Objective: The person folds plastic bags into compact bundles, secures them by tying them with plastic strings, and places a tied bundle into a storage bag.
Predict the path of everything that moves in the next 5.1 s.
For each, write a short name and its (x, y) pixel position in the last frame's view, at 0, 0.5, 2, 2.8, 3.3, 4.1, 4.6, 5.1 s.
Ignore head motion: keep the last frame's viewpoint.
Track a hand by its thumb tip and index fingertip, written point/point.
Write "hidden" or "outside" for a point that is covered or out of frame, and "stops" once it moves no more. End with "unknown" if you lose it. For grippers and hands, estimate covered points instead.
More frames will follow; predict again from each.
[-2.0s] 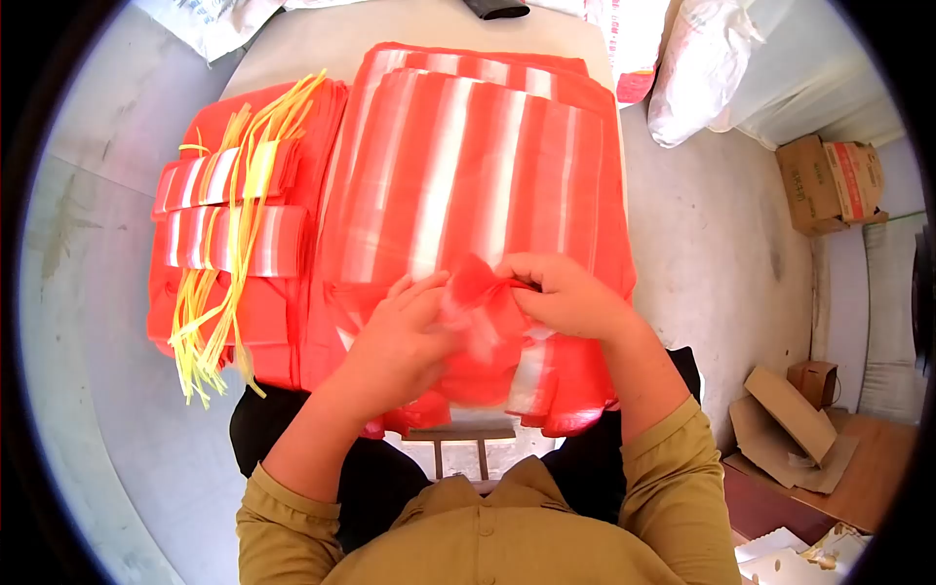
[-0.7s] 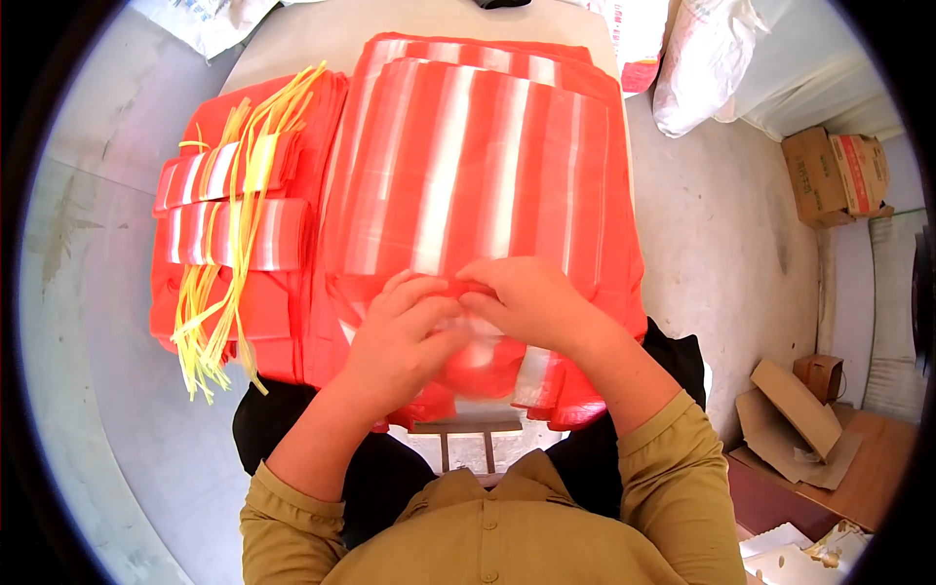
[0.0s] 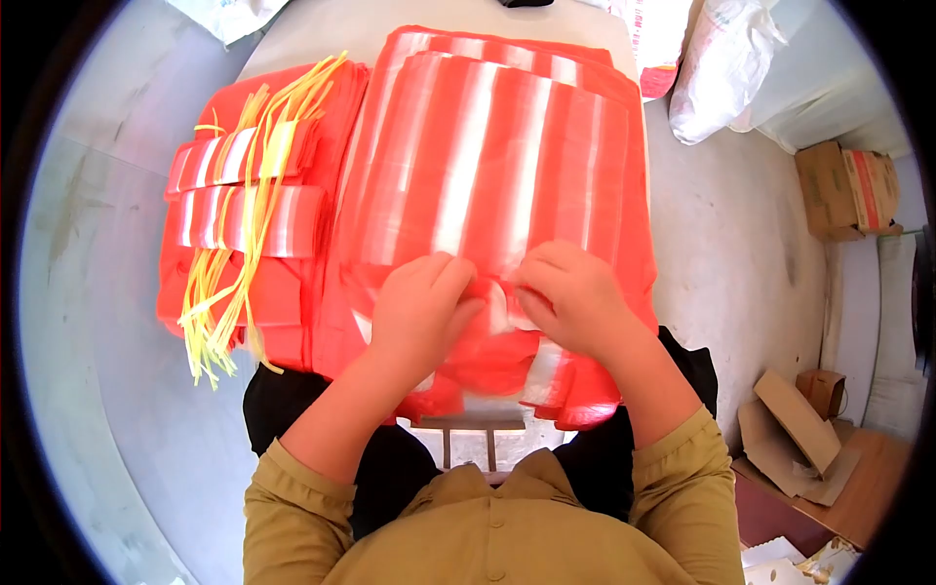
red and white striped plastic bag bundle: (493, 175) (495, 172) (484, 173) (491, 173) (485, 199) (504, 210) stops
left hand: (474, 299)/(466, 288) (450, 321)/(466, 282) (413, 294)/(435, 272) (420, 315)/(452, 276) (400, 320)/(409, 297) (406, 267)/(391, 277) (386, 267)/(378, 273) (386, 258)/(371, 263)
right hand: (518, 293)/(515, 281) (503, 321)/(489, 302) (533, 307)/(508, 285) (514, 315)/(493, 278) (523, 329)/(500, 300) (601, 306)/(592, 267) (607, 271)/(607, 257) (607, 265)/(602, 260)

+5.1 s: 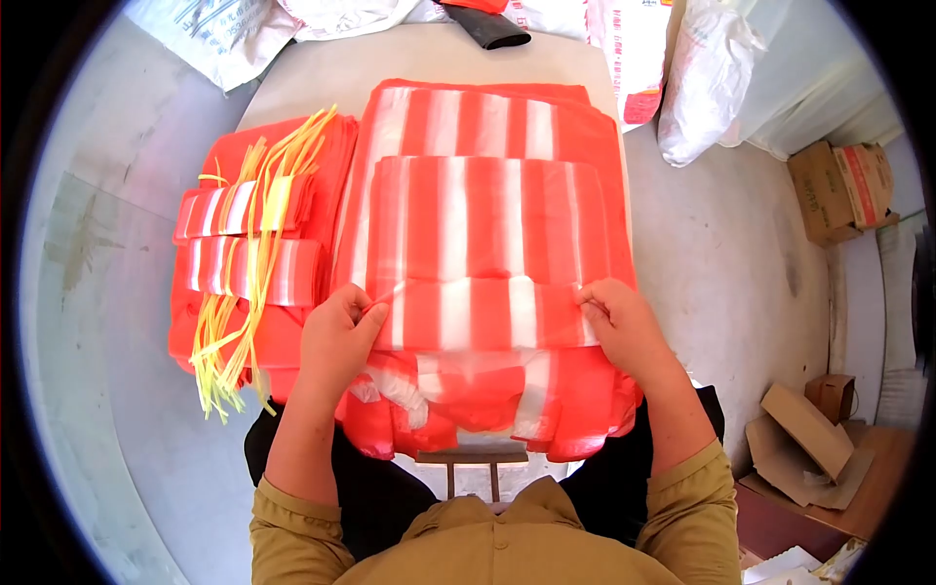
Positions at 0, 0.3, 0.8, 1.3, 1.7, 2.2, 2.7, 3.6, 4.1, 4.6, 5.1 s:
red and white striped plastic bag bundle: (487, 256) (487, 257) (487, 254) (493, 260) (487, 274) (487, 271) (490, 274) (481, 270) (481, 267) (484, 269) (480, 282)
left hand: (378, 307)/(365, 312) (371, 327)/(361, 311) (376, 349)/(384, 298) (369, 319)/(369, 304) (368, 293)/(364, 288) (372, 294)/(356, 251) (348, 282)/(345, 256) (393, 331)/(409, 280) (380, 324)/(394, 272) (375, 315)/(382, 291) (396, 292)/(372, 239)
right hand: (586, 305)/(582, 300) (582, 347)/(578, 302) (601, 329)/(578, 297) (612, 313)/(598, 298) (597, 273)/(601, 272) (596, 259)/(599, 243) (619, 273)/(620, 251) (577, 314)/(548, 268) (589, 306)/(562, 259) (604, 302)/(580, 270) (576, 262)/(580, 215)

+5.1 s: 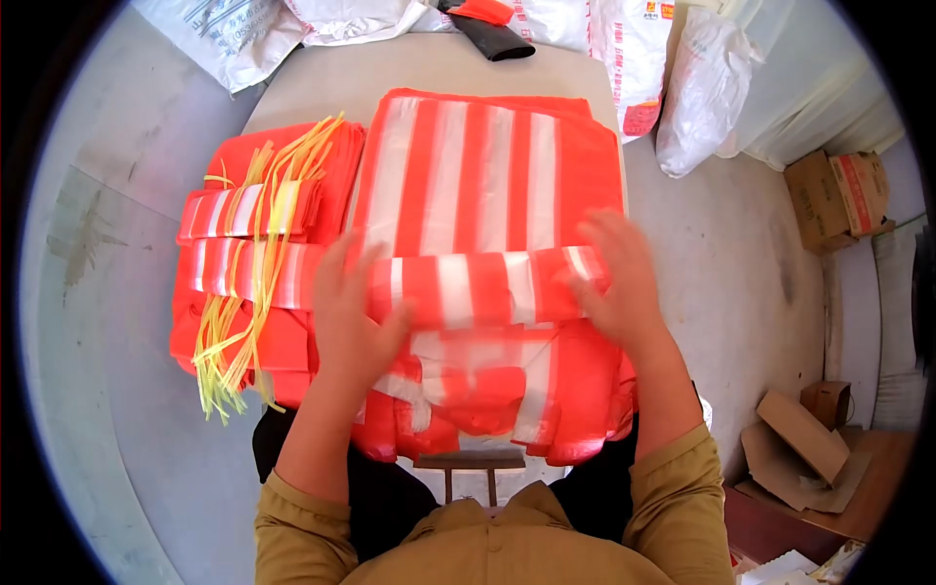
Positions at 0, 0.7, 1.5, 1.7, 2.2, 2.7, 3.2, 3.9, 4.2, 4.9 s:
red and white striped plastic bag bundle: (486, 288) (480, 285) (506, 266) (487, 293) (479, 294) (476, 291) (470, 283) (482, 265) (478, 291) (476, 284)
left hand: (405, 297)/(383, 245) (445, 311)/(460, 276) (481, 353)/(461, 301) (480, 368)/(452, 291) (494, 369)/(461, 279) (485, 374)/(499, 306) (482, 376)/(500, 324) (492, 385)/(504, 350) (486, 373)/(503, 325) (499, 387)/(511, 336)
right hand: (577, 270)/(581, 225) (512, 301)/(489, 273) (618, 253)/(626, 213) (523, 290)/(527, 241) (497, 307)/(503, 253) (506, 282)/(495, 247) (487, 224)/(471, 215) (445, 344)/(414, 293) (445, 283)/(442, 224) (435, 233)/(445, 178)

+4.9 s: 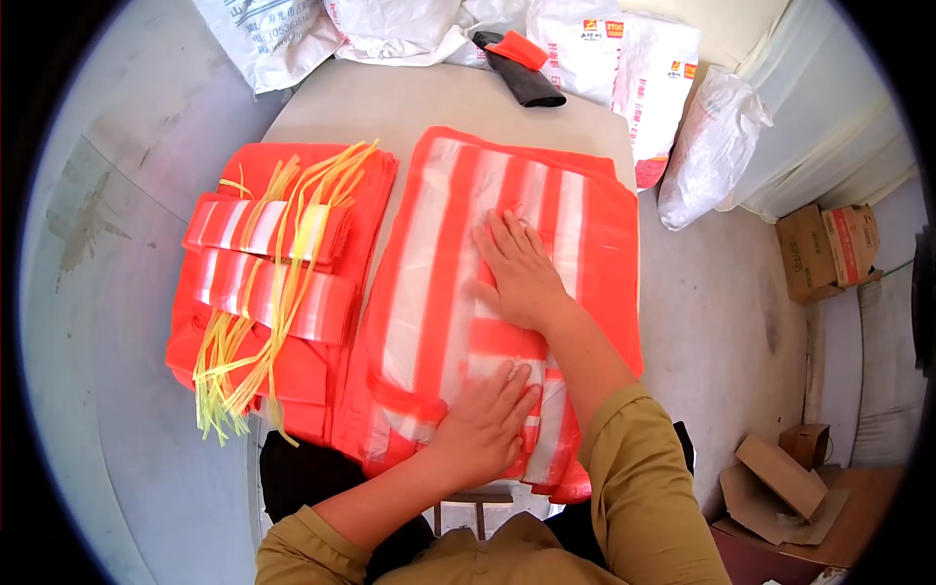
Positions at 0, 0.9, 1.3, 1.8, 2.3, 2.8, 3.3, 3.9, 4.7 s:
red and white striped plastic bag bundle: (505, 336) (507, 340) (504, 349) (502, 360) (506, 360) (499, 362) (501, 360) (573, 382) (521, 371)
yellow plastic string: hidden hidden hidden hidden hidden hidden (279, 312) (396, 302) (497, 335)
left hand: (520, 433)/(534, 387) (520, 435)/(534, 387) (520, 468)/(534, 405) (517, 478)/(539, 420) (462, 430)/(462, 389) (284, 345)/(276, 331) (284, 347)/(267, 320) (465, 350)/(468, 322) (506, 372)/(490, 317)
right hand: (468, 282)/(480, 228) (474, 276)/(484, 223) (524, 345)/(560, 285) (503, 342)/(566, 278) (506, 348)/(563, 282) (494, 347)/(555, 280) (493, 341)/(551, 274) (562, 336)/(589, 296) (617, 373)/(616, 363)

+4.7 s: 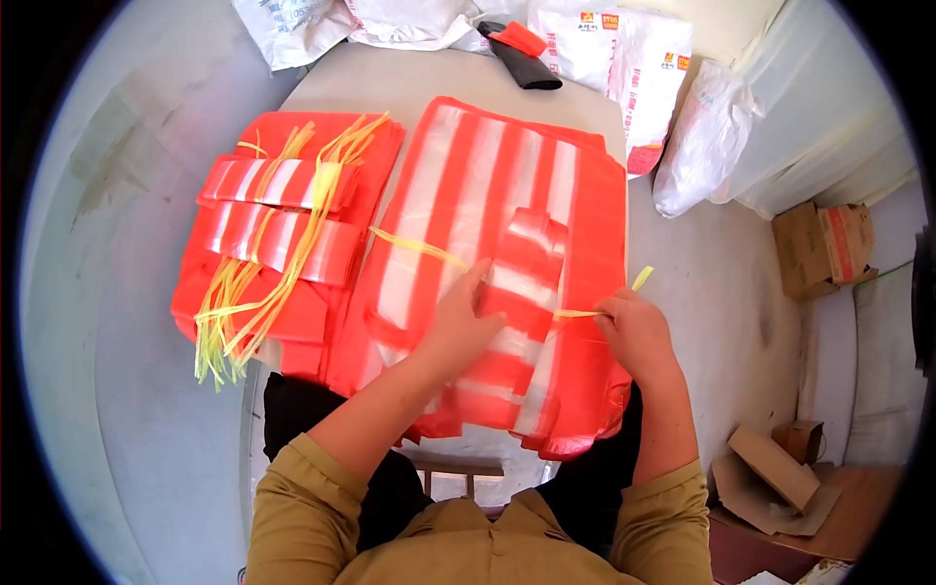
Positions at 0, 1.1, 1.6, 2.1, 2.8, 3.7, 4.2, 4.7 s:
red and white striped plastic bag bundle: (512, 314) (520, 317) (536, 304) (533, 306) (538, 304) (533, 308) stops
yellow plastic string: (490, 281) (523, 305) (577, 302) (532, 294) (532, 323) (528, 313) (522, 301) (519, 307)
left hand: (497, 314)/(484, 264) (489, 338)/(493, 299) (493, 326)/(499, 316) (504, 320)/(512, 281) (526, 322)/(547, 310) (518, 317)/(516, 308) (475, 294)/(468, 294) (484, 295)/(477, 298)
right hand: (604, 319)/(603, 311) (587, 294)/(553, 296) (615, 287)/(613, 279) (543, 304)/(544, 292) (523, 320)/(519, 313) (528, 324)/(536, 315) (560, 298)/(566, 299) (544, 295)/(536, 316)

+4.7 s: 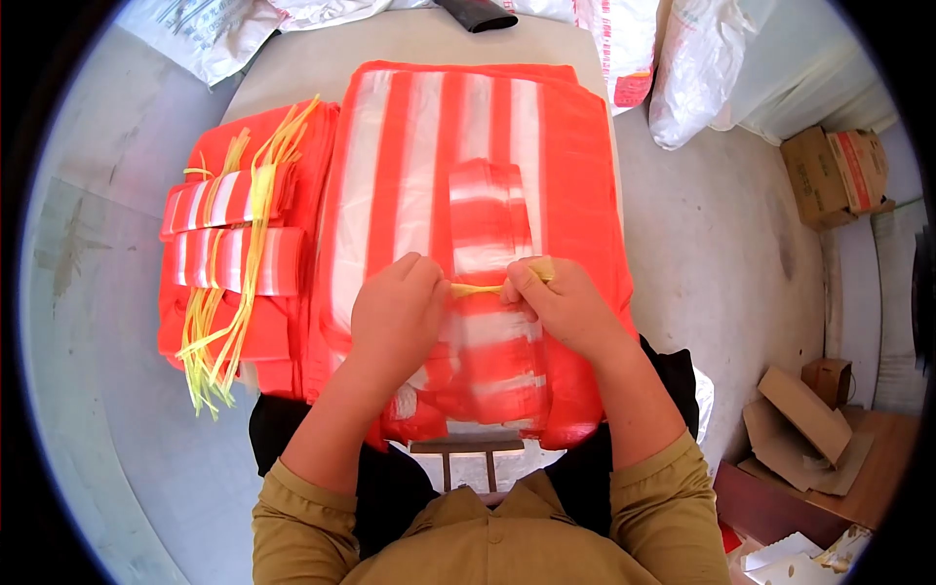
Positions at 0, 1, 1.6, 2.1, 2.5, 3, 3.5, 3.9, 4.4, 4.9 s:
red and white striped plastic bag bundle: (494, 292) (491, 295) (490, 296) (495, 298) (495, 299) (496, 299) (474, 294) (499, 295) (514, 292) (534, 301)
yellow plastic string: (483, 290) (496, 297) (488, 293) (491, 294) (491, 296) (490, 296) (471, 279) (489, 293) (507, 280) (534, 293)
left hand: (439, 282)/(430, 287) (476, 308)/(475, 289) (481, 310)/(474, 302) (477, 300)/(472, 297) (463, 291)/(457, 290) (460, 315)/(455, 296) (449, 302)/(465, 277) (495, 335)/(483, 283) (508, 362)/(498, 299) (512, 384)/(506, 332)
right hand: (511, 271)/(507, 296) (491, 312)/(483, 297) (500, 292)/(487, 279) (494, 310)/(491, 286) (516, 307)/(507, 282) (544, 282)/(543, 257) (541, 282)/(531, 227) (513, 286)/(548, 208) (541, 267)/(563, 209) (590, 245)/(624, 187)

